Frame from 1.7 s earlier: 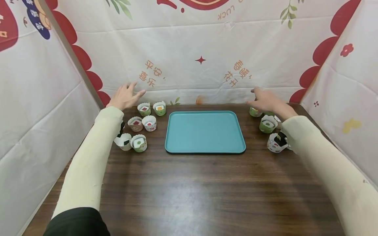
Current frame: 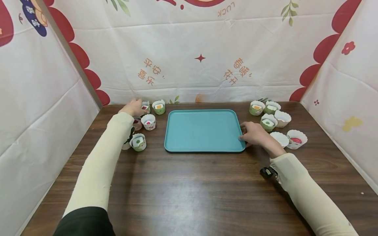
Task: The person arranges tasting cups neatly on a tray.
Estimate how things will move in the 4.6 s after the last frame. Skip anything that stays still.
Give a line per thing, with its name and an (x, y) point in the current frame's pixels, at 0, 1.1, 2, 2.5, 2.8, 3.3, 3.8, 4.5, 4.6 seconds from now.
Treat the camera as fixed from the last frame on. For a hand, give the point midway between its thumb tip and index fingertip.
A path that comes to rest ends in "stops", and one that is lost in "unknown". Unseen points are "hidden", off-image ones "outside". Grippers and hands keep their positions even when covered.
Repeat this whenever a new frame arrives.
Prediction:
green paper cup with dark red-centered sushi: (145, 108) (144, 105) (147, 97) (158, 97) (163, 98) (169, 101) (175, 106) (177, 112) (177, 112)
left hand: (151, 107) (149, 104) (154, 94) (165, 95) (169, 95) (176, 99) (181, 104) (183, 110) (184, 110)

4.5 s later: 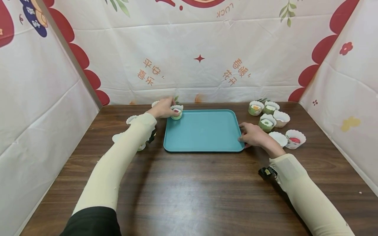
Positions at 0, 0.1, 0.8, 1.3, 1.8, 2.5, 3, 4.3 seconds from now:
left hand: (182, 110) (183, 110) (183, 111) (184, 109) (184, 105) (172, 96) (167, 97) (165, 105)

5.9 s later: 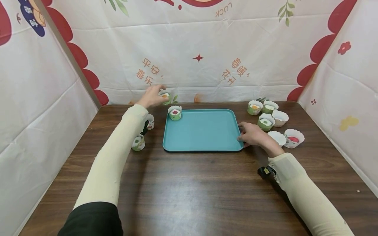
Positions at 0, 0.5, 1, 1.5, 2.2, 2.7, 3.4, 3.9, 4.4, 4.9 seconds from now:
green paper cup with orange-centered sushi: (165, 97) (170, 95) (177, 97) (185, 98) (188, 105) (189, 110) stops
left hand: (173, 93) (178, 92) (186, 93) (193, 95) (197, 102) (197, 107) (198, 110) (198, 108) (194, 99) (188, 99)

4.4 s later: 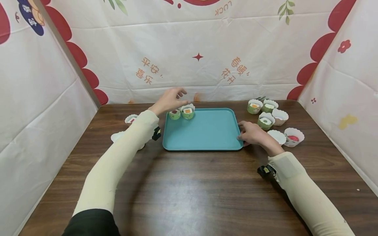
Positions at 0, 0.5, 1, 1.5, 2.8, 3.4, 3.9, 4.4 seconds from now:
left hand: (194, 98) (187, 98) (173, 100) (160, 100) (141, 114) (142, 119) (141, 119) (138, 116)

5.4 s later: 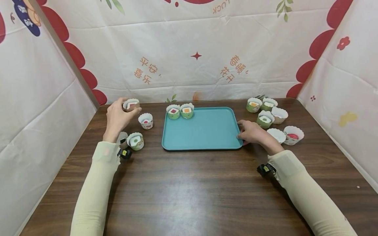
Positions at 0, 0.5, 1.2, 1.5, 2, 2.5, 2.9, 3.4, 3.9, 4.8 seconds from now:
pinkish-brown paper cup with red-centered sushi: (132, 106) (140, 106) (157, 105) (166, 106) (180, 105) (191, 104) (199, 104) (203, 103) (204, 107) (202, 111)
left hand: (141, 104) (148, 104) (166, 103) (175, 104) (189, 104) (200, 104) (207, 102) (212, 103) (212, 107) (209, 111)

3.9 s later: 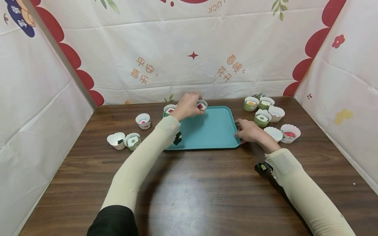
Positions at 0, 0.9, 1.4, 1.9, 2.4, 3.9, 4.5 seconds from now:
left hand: (209, 106) (206, 110) (205, 110) (206, 106) (192, 102) (151, 112) (148, 117)

